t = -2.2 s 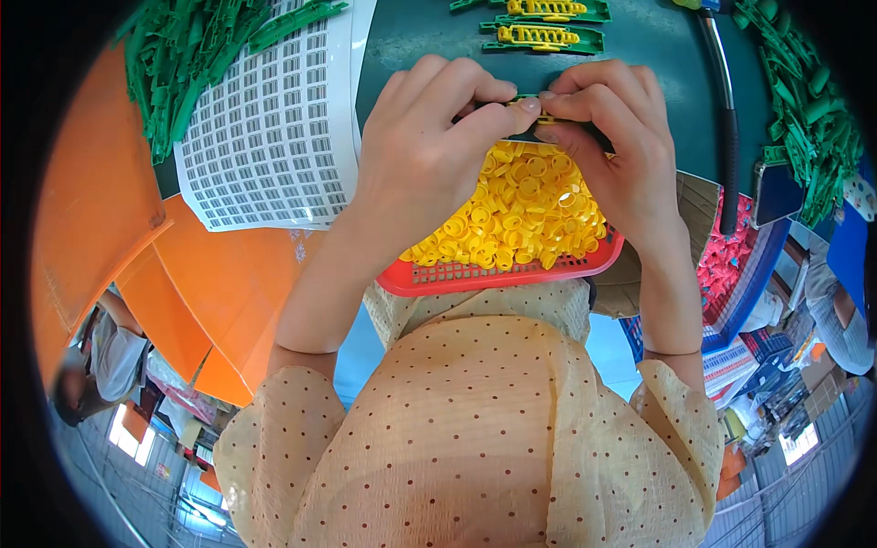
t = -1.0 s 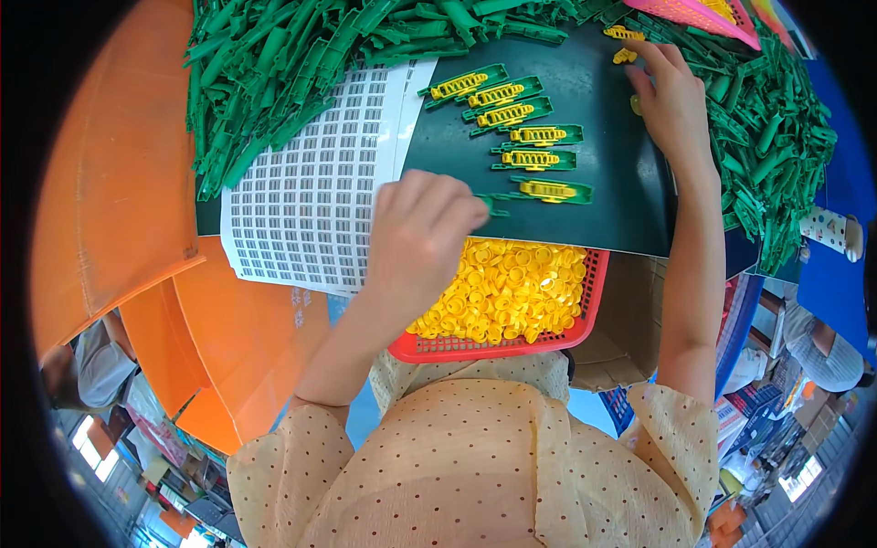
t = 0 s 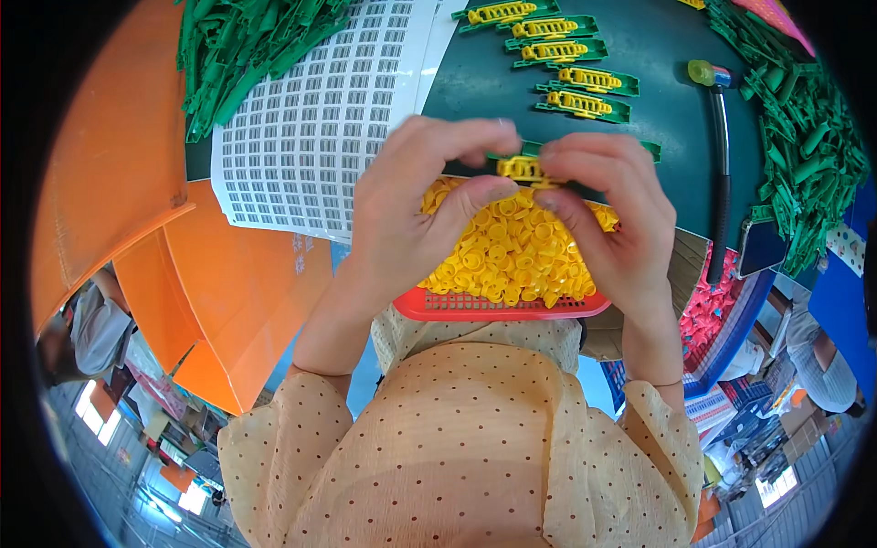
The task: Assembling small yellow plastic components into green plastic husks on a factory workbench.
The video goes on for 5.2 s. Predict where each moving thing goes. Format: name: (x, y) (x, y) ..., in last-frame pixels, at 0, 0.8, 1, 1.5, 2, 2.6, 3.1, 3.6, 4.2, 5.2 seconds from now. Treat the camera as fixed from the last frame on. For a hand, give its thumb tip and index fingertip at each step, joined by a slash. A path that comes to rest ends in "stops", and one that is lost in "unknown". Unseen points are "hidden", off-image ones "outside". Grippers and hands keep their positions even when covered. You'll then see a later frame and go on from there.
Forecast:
green plastic husk: (523, 148) (536, 161) (541, 149) (539, 160) (521, 159) (523, 156) (534, 164) (529, 162) (611, 137) (618, 136)
yellow ribbed plastic insert: (528, 169) (606, 140) (603, 151) (613, 141) (537, 153) (526, 155) (534, 163) (530, 163) (612, 134) (614, 135)
left hand: (499, 186)/(500, 143) (500, 204)/(512, 165) (497, 178)/(537, 158) (505, 175)/(532, 141) (493, 172)/(504, 137) (500, 171)/(502, 140) (495, 169)/(511, 149) (500, 169)/(509, 158) (402, 24)/(401, 4) (402, 25)/(396, 10)
right hand: (544, 196)/(549, 168) (599, 162)/(618, 139) (594, 169)/(616, 146) (608, 161)/(627, 138) (547, 175)/(546, 141) (542, 173)/(536, 145) (539, 172)/(538, 151) (538, 175)/(542, 155) (613, 162)/(620, 149) (690, 26)/(692, 7)

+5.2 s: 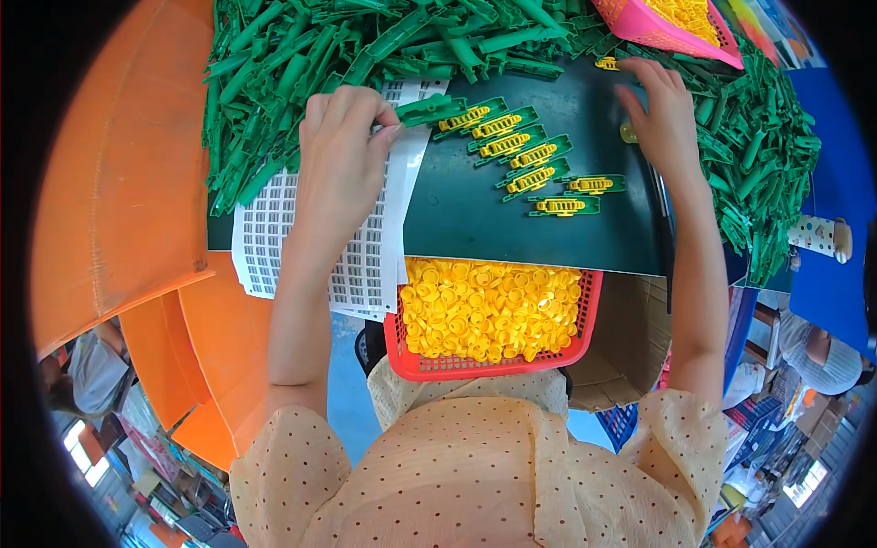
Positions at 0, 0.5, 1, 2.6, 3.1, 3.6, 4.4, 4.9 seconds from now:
green plastic husk: hidden hidden (439, 154) (473, 225) (473, 228) (480, 229) (477, 224) (531, 235)
yellow ribbed plastic insert: (610, 63) (600, 77) (627, 97) (485, 224) (474, 228) (480, 231) (479, 228) (532, 235)
green plastic husk: (422, 110) (379, 73) (377, 130) stops
left hand: (388, 132)/(383, 120) (359, 118)/(352, 117) (382, 172)/(380, 165) (464, 240)/(470, 202) (466, 237)/(469, 213) (461, 238)/(469, 227) (462, 235)/(467, 227) (449, 203)/(451, 173)
right hand: (621, 87)/(621, 69) (610, 87)/(615, 77) (635, 105)/(634, 85) (515, 239)/(507, 208) (502, 241)/(489, 215) (500, 237)/(490, 217) (495, 234)/(489, 218) (544, 247)/(544, 233)

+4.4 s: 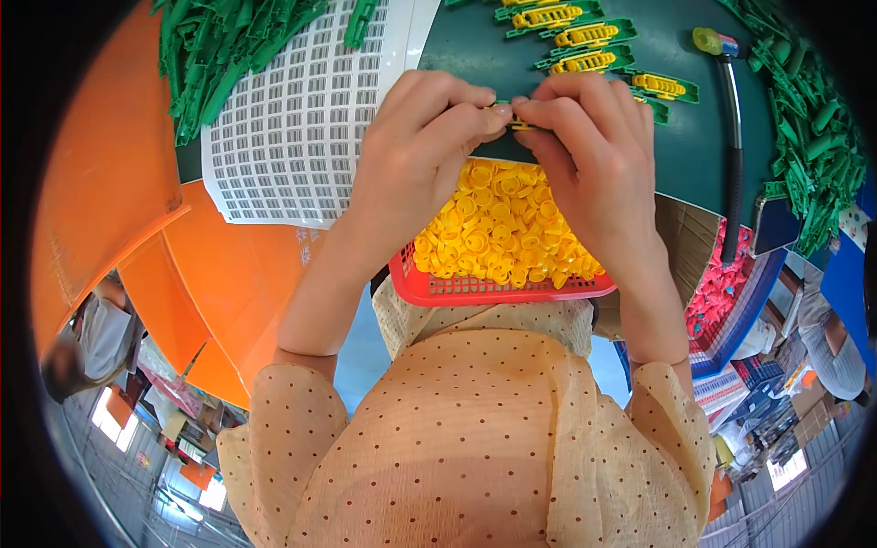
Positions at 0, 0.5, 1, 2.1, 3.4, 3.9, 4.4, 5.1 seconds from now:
green husk with yellow insert: (659, 86) (659, 86) (659, 86) (659, 86) (659, 86) (659, 86) (659, 86) (750, 97)
green husk with yellow insert: outside outside outside (623, 1) (626, 5) (626, 5) (626, 5) (693, 6)
green husk with yellow insert: outside outside (566, 4) (642, 22) (641, 30) (641, 30) (641, 30) (695, 34)
green husk with yellow insert: (550, 16) (550, 16) (577, 35) (644, 57) (640, 67) (640, 67) (656, 51) hidden
green husk with yellow insert: (588, 34) (588, 34) (606, 46) (697, 56) (697, 56) (697, 56) (697, 56) (732, 67)
green husk with yellow insert: (585, 62) (585, 62) (608, 79) (726, 74) (726, 74) (726, 74) (726, 74) (755, 90)
green plastic husk: (654, 110) (654, 110) (654, 110) (654, 110) (654, 110) (654, 110) (654, 110) (748, 136)
yellow ribbed plastic insert: (619, 109) (619, 109) (619, 109) (619, 109) (619, 109) (619, 109) (619, 109) (727, 135)
green plastic husk: (513, 115) (587, 138) (625, 136) (677, 134) (677, 134) (677, 134) (677, 134) (705, 129)
yellow ribbed plastic insert: (515, 121) (588, 138) (622, 134) (673, 132) (673, 132) (673, 132) (673, 132) (703, 126)
left hand: (489, 130)/(496, 121) (472, 88)/(475, 48) (556, 69)/(572, 22) (606, 95)/(629, 40) (583, 133)/(600, 88) (577, 130)/(600, 106) (631, 168)/(662, 55) (663, 160)/(697, 61)
right hand: (533, 133)/(526, 111) (594, 157)/(599, 139) (627, 153)/(633, 136) (740, 130)/(748, 110) unknown

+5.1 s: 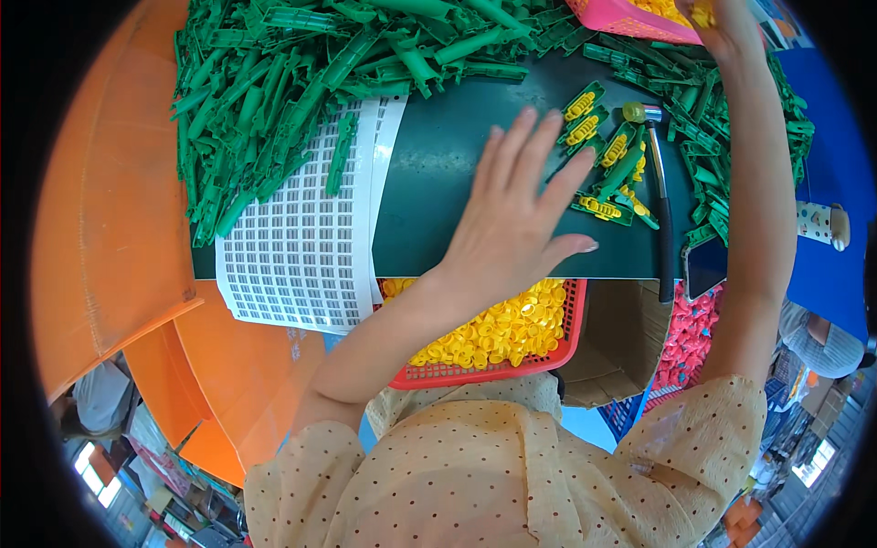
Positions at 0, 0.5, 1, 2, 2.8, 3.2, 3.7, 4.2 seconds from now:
green plastic husk: (340, 153) (340, 153) (340, 153) (409, 217) (443, 231) stops
handful of yellow plastic inserts: (702, 14) (535, 101) (480, 124) (484, 137) stops
yellow ribbed plastic insert: hidden hidden hidden (497, 227) (487, 260) (480, 273) (470, 293) (484, 282)
left hand: (579, 243)/(588, 154) (497, 234)/(487, 174) (398, 191)/(381, 162) (400, 232)/(394, 211) (459, 282)/(457, 272) (454, 290)/(445, 270) (455, 314)/(450, 294) (448, 290)/(442, 266)
right hand: outside (518, 104)/(520, 69) (490, 121)/(484, 94) (515, 236)/(508, 228) (494, 281)/(512, 235) (484, 294)/(500, 253) (478, 301)/(481, 289) (481, 304)/(492, 266)

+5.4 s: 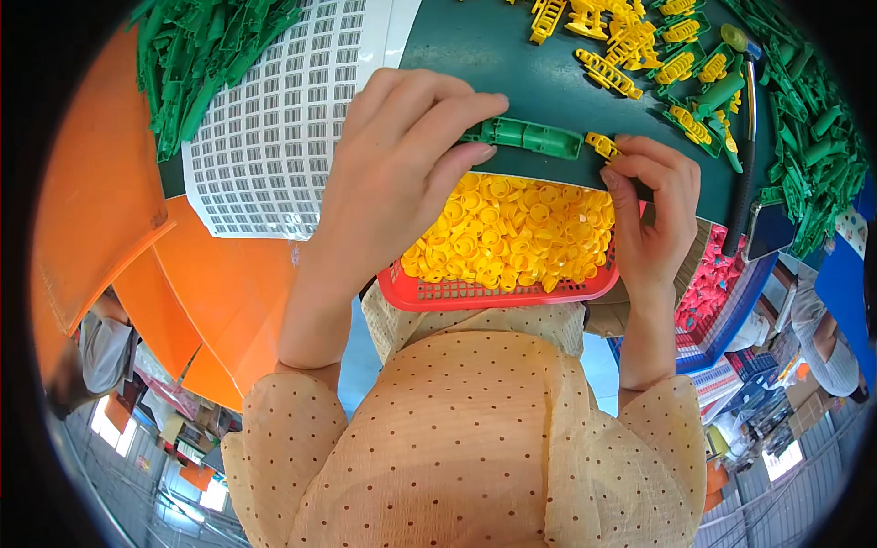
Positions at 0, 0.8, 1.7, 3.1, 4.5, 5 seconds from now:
green plastic husk: (522, 136) (523, 144) (556, 143) (722, 102) stops
yellow ribbed plastic insert: (606, 148) (530, 139) (557, 146) (719, 98) stops
green plastic husk: hidden hidden hidden outside (542, 150) (539, 118)
yellow ribbed plastic insert: hidden hidden hidden (581, 50) (640, 121) (580, 166)
left hand: (481, 151)/(502, 108) (501, 155)/(514, 122) (513, 160)/(530, 137) outside (492, 154)/(509, 142) (527, 198)/(539, 154)
right hand: (604, 170)/(618, 159) (552, 163)/(550, 141) (567, 159)/(568, 132) (596, 82)/(588, 56) (607, 135)/(655, 95) (560, 205)/(615, 112)

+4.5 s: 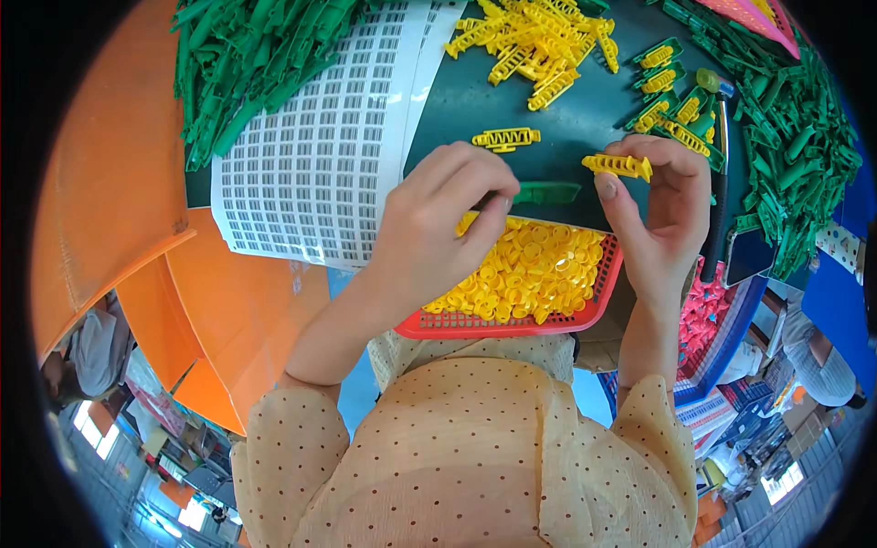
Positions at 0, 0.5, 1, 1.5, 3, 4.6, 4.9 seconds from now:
green plastic husk: (534, 193) (532, 167) (525, 169) (523, 177) (538, 179) (686, 109) (686, 109)
yellow ribbed plastic insert: (617, 166) (563, 206) (556, 171) (527, 175) (538, 179) (685, 106) (685, 106)
left hand: (493, 196)/(507, 186) (521, 234)/(532, 197) (503, 191)/(509, 160) (499, 189)/(501, 157) (494, 191)/(516, 179) (320, 53)/(310, 46) (325, 36)/(310, 19)
right hand: (590, 179)/(629, 143) (548, 239)/(593, 160) (562, 198)/(572, 169) (545, 196)/(537, 169) (543, 193)/(545, 170) (564, 104)/(557, 90) (561, 110)/(563, 91)

